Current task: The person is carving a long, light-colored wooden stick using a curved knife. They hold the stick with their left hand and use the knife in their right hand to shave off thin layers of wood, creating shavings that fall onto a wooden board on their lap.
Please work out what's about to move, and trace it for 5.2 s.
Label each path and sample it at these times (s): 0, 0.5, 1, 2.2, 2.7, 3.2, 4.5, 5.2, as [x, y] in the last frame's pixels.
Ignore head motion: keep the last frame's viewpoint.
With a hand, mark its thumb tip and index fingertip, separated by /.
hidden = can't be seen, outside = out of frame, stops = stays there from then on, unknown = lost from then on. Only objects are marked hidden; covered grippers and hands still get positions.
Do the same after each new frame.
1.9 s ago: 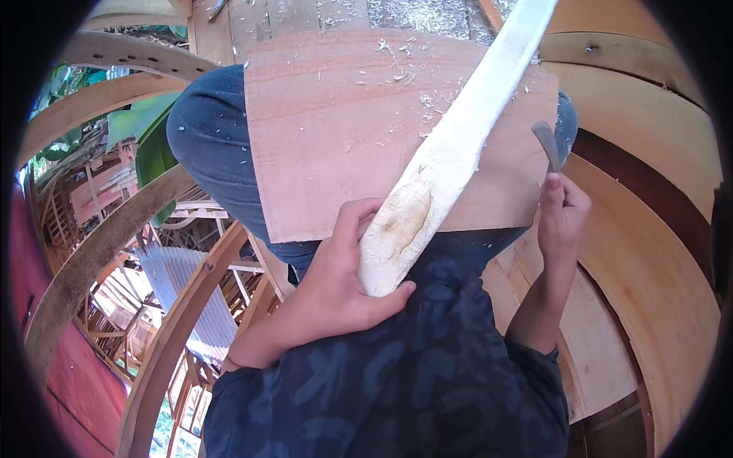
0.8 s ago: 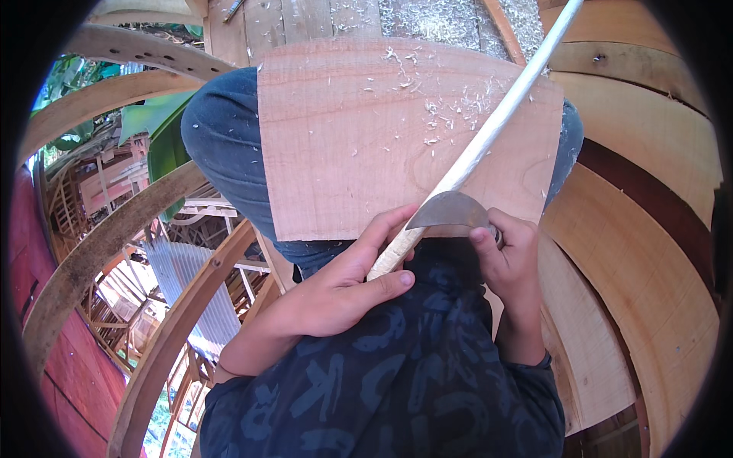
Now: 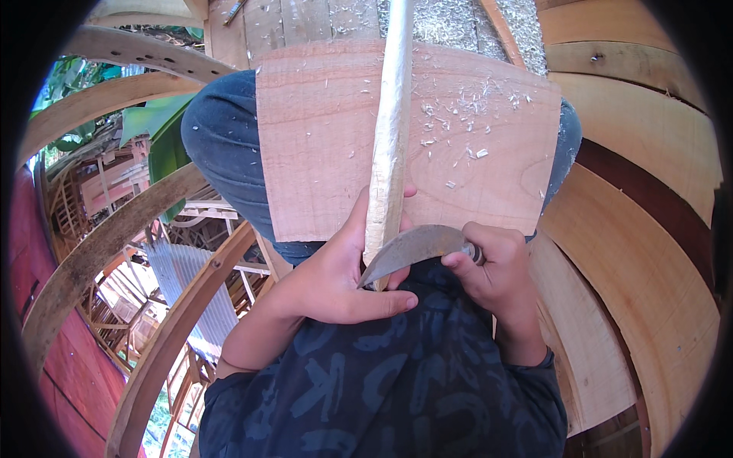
long pale wooden stick: [392, 126] [408, 124] [447, 126] [443, 123] [441, 121] [449, 127] [461, 118] [459, 109]
curved knife: [433, 240] [422, 239] [433, 245] [440, 222] [444, 206] [537, 145] [564, 91] [561, 76]
left hand: [406, 298]/[411, 192] [417, 271]/[401, 183] [426, 286]/[405, 201] [417, 270]/[410, 197] [409, 272]/[409, 206] [398, 274]/[374, 213] [383, 264]/[367, 213] [378, 263]/[366, 210]
right hand: [430, 260]/[465, 254] [419, 255]/[467, 246] [434, 256]/[482, 244] [441, 218]/[490, 219] [436, 222]/[488, 218] [521, 162]/[544, 192] [555, 104]/[574, 142] [557, 87]/[571, 128]

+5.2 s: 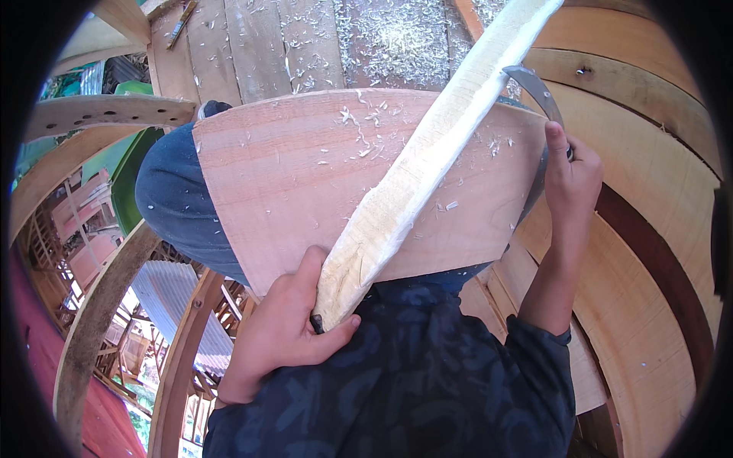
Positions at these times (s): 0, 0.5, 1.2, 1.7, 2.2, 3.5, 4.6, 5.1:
long pale wooden stick: [431, 149] [425, 152] [439, 149] [435, 153] [431, 143] [404, 129] [396, 104] [403, 99]
curved knife: [546, 101] [543, 100] [499, 144] [455, 194] [578, 115] [460, 102] [454, 79] [371, 160]
left hand: [355, 318]/[337, 266] [360, 314]/[339, 263] [365, 308]/[342, 260] [359, 314]/[340, 266] [345, 326]/[341, 269] [298, 303]/[326, 281] [281, 286]/[318, 267] [281, 293]/[320, 272]
right hand: [541, 119]/[550, 152] [535, 119]/[552, 154] [505, 146]/[534, 177] [445, 214]/[497, 218] [567, 134]/[567, 165] [467, 122]/[503, 152] [464, 107]/[490, 139] [402, 167]/[458, 176]

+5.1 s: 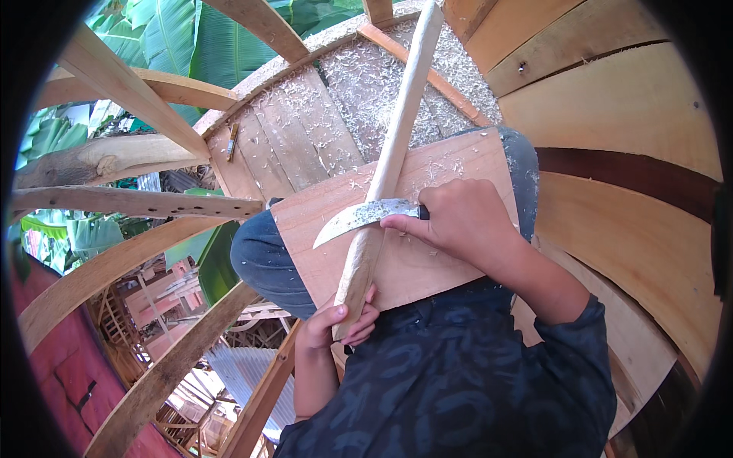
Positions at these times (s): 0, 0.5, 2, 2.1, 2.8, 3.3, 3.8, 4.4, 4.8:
curved knife: [383, 210] [425, 141] [394, 208] [428, 123] [449, 87] [418, 174] [409, 179] [474, 95] [436, 103]
left hand: [339, 308]/[371, 299] [371, 309]/[384, 298] [342, 308]/[375, 302] [341, 305]/[373, 301] [334, 297]/[374, 304] [346, 298]/[381, 304] [344, 290]/[381, 298] [348, 297]/[384, 304] [357, 299]/[387, 303]
right hand: [398, 206]/[453, 202] [433, 154]/[484, 166] [403, 219]/[454, 207] [435, 137]/[479, 159] [451, 108]/[495, 143] [428, 188]/[477, 200] [417, 190]/[469, 189] [478, 107]/[517, 141] [446, 115]/[497, 137]

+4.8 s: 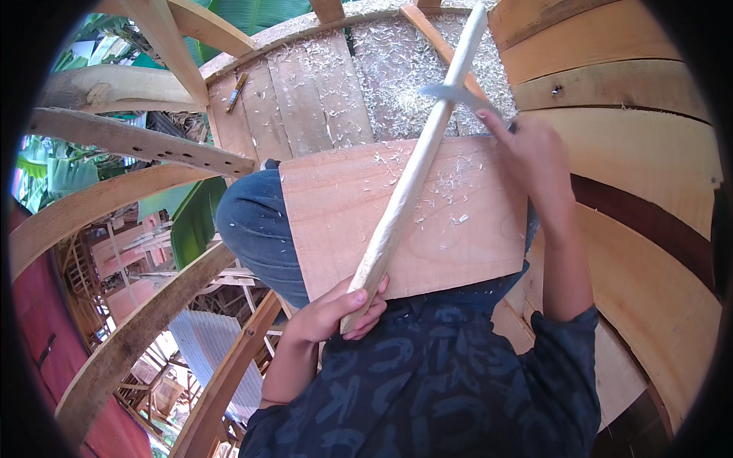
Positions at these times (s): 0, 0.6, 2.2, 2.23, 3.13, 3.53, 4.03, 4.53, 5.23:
long pale wooden stick: [421, 158] [426, 189] [418, 207] [420, 204] [420, 200] [418, 201] [418, 199] [415, 206] [418, 207]
curved knife: [470, 100] [507, 156] [515, 196] [497, 212] [442, 251] [538, 173] [461, 229] [450, 240] [503, 190]
left hand: [356, 286]/[382, 293] [378, 306]/[346, 277] [380, 305]/[348, 288] [380, 304]/[349, 287] [382, 302]/[350, 289] [379, 306]/[348, 290] [384, 300]/[351, 286] [379, 302]/[351, 286] [389, 302]/[355, 284]
right hand: [479, 114]/[518, 147] [507, 194]/[514, 197] [521, 231]/[523, 232] [507, 241]/[512, 241] [460, 270]/[468, 266] [534, 213]/[535, 219] [485, 238]/[493, 243] [468, 256]/[479, 260] [514, 223]/[521, 234]

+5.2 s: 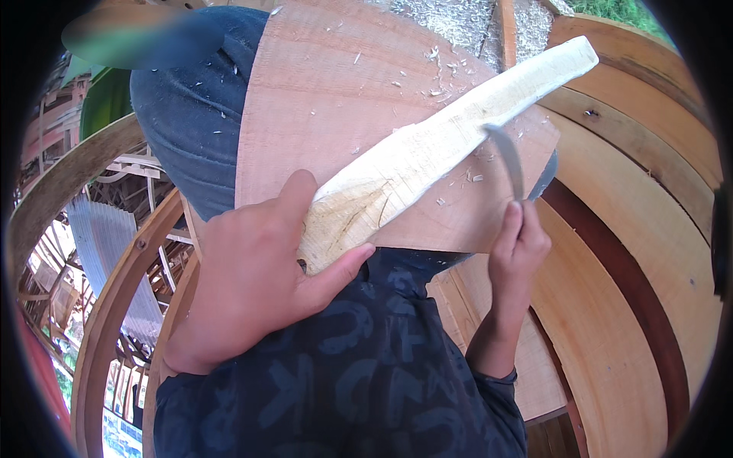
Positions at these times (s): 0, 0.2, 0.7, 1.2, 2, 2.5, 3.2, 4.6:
long pale wooden stick: [444, 139] [441, 139] [443, 130] [441, 115] [455, 100] [448, 108] [459, 106] [446, 118]
curved knife: [513, 166] [550, 177] [577, 165] [500, 142] [467, 132] [522, 106] [480, 136] [565, 129]
left hand: [355, 250]/[310, 210] [348, 254]/[304, 213] [342, 250]/[300, 212] [337, 247]/[295, 211] [332, 245]/[293, 208] [341, 244]/[293, 210] [347, 244]/[295, 204] [333, 249]/[295, 211]
right hand: [512, 204]/[509, 218] [531, 215]/[527, 228] [554, 192]/[543, 208] [512, 180]/[511, 197] [507, 170]/[508, 190] [525, 150]/[522, 172] [492, 174]/[505, 189] [555, 157]/[550, 178]

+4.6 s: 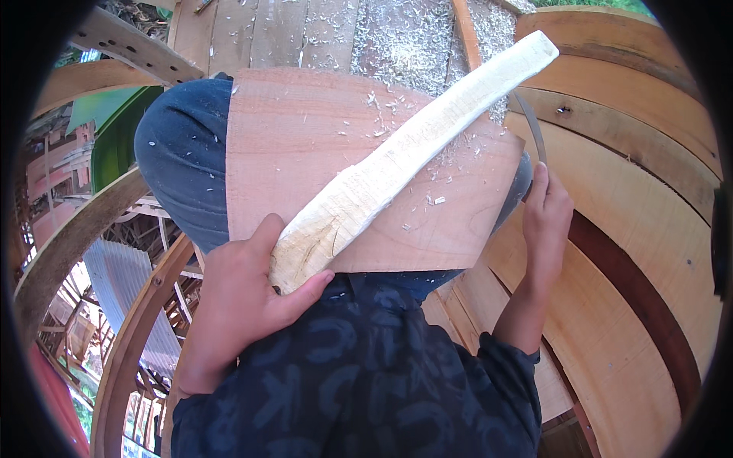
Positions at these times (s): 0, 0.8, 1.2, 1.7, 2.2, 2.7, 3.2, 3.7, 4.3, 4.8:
long pale wooden stick: [407, 150] [438, 112] [435, 119] [440, 122] [446, 123] [453, 120] [427, 124] [430, 117] [432, 110] [429, 120]
curved knife: [536, 135] [436, 146] [405, 160] [517, 140] [423, 158] [466, 153] [460, 120] [420, 145] [438, 126] [443, 129]
left hand: [318, 276]/[284, 246] [301, 248]/[299, 208] [304, 240]/[304, 204] [305, 243]/[301, 208] [316, 251]/[310, 220] [311, 253]/[305, 221] [301, 249]/[296, 218] [305, 253]/[296, 226] [302, 255]/[303, 220] [298, 264]/[298, 229]
right hand: [528, 166]/[528, 187] [434, 184]/[437, 195] [416, 189]/[435, 204] [510, 158]/[503, 191] [432, 180]/[456, 198] [482, 174]/[486, 203] [470, 152]/[481, 174] [431, 165]/[457, 182] [442, 149]/[468, 173] [470, 142]/[488, 174]

